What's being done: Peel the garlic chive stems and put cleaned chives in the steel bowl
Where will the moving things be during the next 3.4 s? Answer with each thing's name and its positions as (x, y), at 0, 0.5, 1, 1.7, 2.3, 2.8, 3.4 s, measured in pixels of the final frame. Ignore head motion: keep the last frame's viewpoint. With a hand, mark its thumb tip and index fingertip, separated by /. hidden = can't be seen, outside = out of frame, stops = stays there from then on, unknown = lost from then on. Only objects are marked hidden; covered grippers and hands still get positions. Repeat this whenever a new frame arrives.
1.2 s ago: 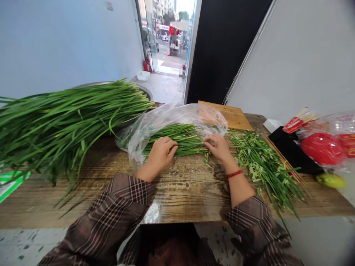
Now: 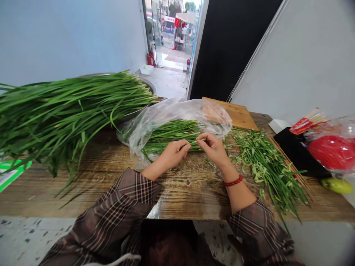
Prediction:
small bunch of garlic chive stems: (187, 145) (187, 146) (187, 144) (177, 136) (181, 143) (182, 142) (185, 142)
left hand: (190, 146)/(188, 155) (189, 146)/(188, 153) (189, 148)/(188, 150) (176, 138)/(179, 135) (183, 145)/(183, 143) (183, 144)/(183, 142) (190, 144)/(192, 145)
right hand: (198, 141)/(197, 142) (225, 128)/(220, 129) (199, 138)/(197, 142) (201, 145)/(201, 147) (220, 133)/(220, 138) (208, 146)/(209, 147) (207, 136)/(206, 141)

